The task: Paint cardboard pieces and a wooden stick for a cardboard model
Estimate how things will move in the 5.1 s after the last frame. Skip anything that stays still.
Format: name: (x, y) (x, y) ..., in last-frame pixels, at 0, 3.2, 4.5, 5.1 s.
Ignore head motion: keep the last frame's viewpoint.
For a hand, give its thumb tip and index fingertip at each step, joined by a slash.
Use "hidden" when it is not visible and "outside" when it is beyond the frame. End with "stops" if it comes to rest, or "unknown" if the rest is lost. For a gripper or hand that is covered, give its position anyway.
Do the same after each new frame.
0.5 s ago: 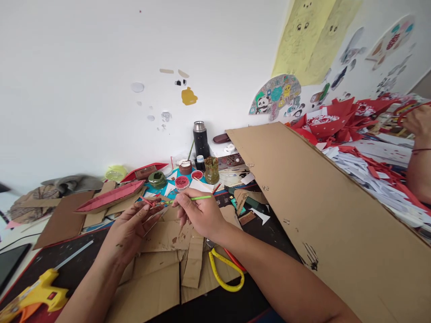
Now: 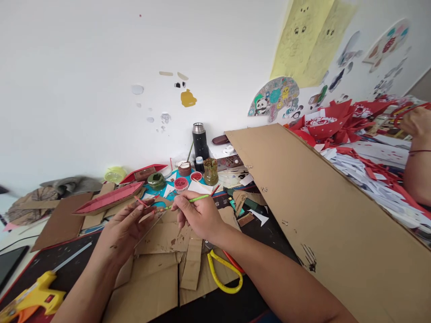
green paintbrush: (191, 200) (164, 238) (159, 246) (170, 231)
left hand: (147, 204)/(145, 203) (170, 163)/(166, 159) unknown
right hand: (173, 196)/(173, 211) (146, 236)/(160, 231) (142, 242)/(160, 235) (146, 231)/(161, 230)

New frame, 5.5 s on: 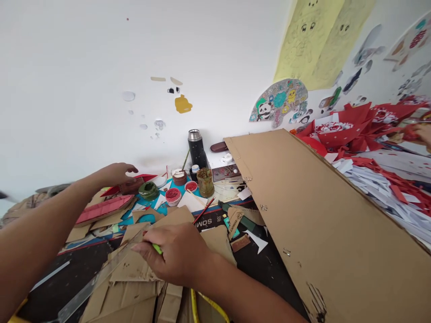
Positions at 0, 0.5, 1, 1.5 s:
green paintbrush: (156, 248) (155, 252) (155, 257) (153, 259)
red cardboard boat model with brown top: (131, 186) (130, 182) (125, 182) (120, 181)
right hand: (123, 252)/(141, 249) (120, 256)/(143, 251) (122, 259)/(141, 254) (118, 263)/(142, 257)

